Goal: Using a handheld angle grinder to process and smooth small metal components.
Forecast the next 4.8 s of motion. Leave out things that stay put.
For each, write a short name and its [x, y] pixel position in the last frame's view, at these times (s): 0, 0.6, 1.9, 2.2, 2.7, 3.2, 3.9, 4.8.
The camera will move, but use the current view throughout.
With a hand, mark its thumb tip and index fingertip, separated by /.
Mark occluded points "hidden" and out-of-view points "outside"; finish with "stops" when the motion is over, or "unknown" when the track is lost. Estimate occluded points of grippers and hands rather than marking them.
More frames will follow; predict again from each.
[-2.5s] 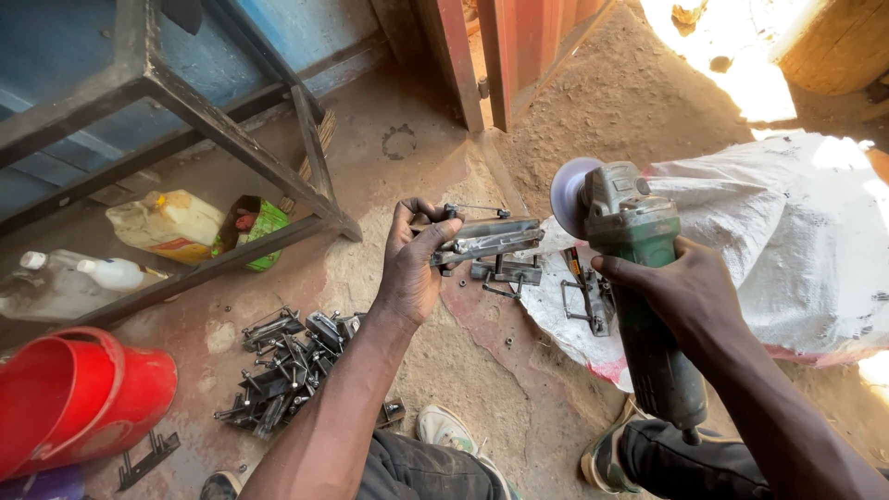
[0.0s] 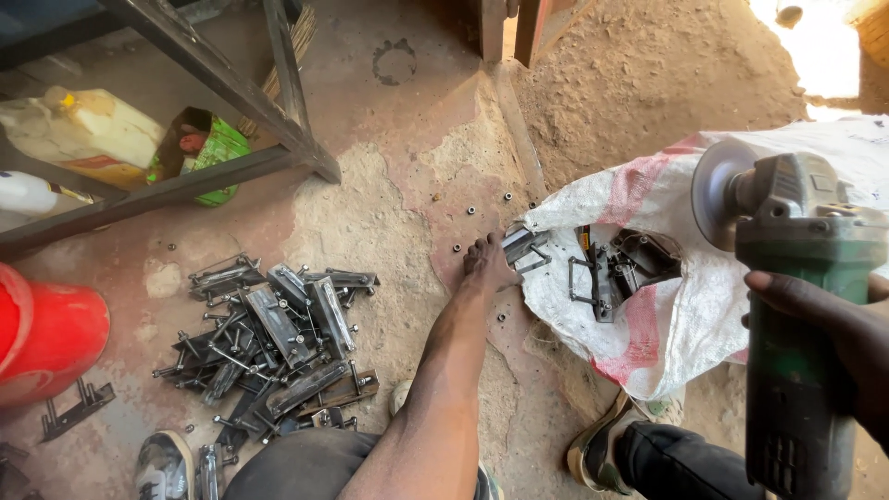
green angle grinder: hidden [787, 326] [797, 338] [777, 333] [750, 330] [760, 329] [742, 336] [723, 337]
metal bracket with bolts: [514, 249] [511, 236] [546, 206] [543, 203] [536, 205] [530, 197] [531, 207] [524, 212]
left hand: [516, 265]/[499, 242] [519, 237]/[505, 205] [525, 193]/[504, 193] [543, 195]/[502, 200] [536, 207]/[501, 209] [522, 202]/[449, 174] [528, 218]/[502, 204] [524, 218]/[495, 201]

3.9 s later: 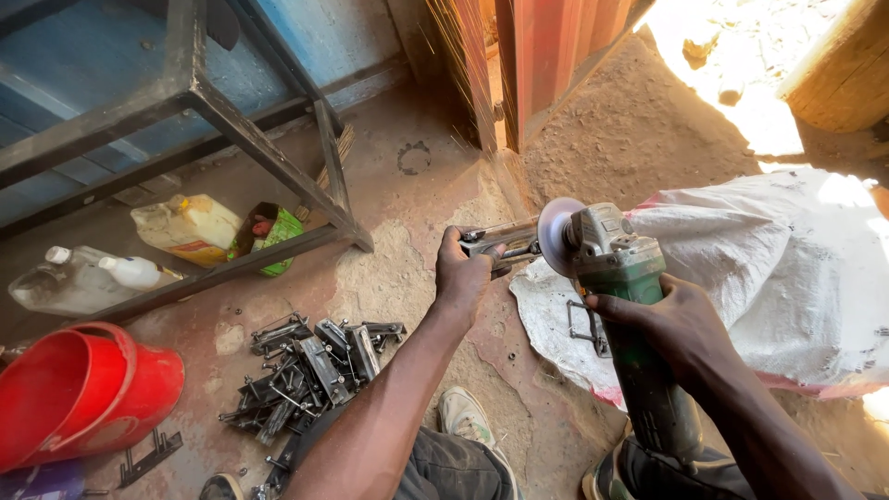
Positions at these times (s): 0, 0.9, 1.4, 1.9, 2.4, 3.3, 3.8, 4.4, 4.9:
green angle grinder: [632, 306] [624, 309] [646, 300] [633, 306] [638, 307] [638, 308] [651, 308] stops
metal bracket with bolts: [503, 243] [499, 247] [523, 262] [503, 251] [509, 253] [510, 252] [518, 251] [512, 241] [515, 244]
right hand: [591, 302]/[605, 299] [584, 304]/[603, 302] [603, 294]/[632, 293] [589, 301]/[616, 300] [591, 296]/[621, 300] [592, 299]/[624, 303] [609, 299]/[637, 305] [614, 291]/[644, 297] [610, 293]/[641, 299]

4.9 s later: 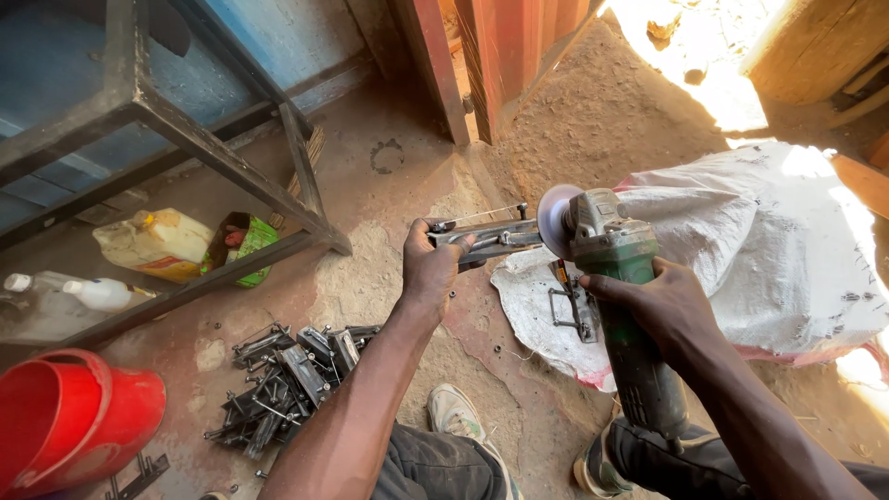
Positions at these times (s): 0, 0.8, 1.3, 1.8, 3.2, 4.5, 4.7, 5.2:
right hand: [580, 281]/[612, 285] [589, 276]/[621, 283] [585, 279]/[616, 282] [582, 278]/[614, 281] [575, 290]/[605, 287] [569, 291]/[601, 287] [591, 283]/[622, 286] [595, 294]/[626, 271]

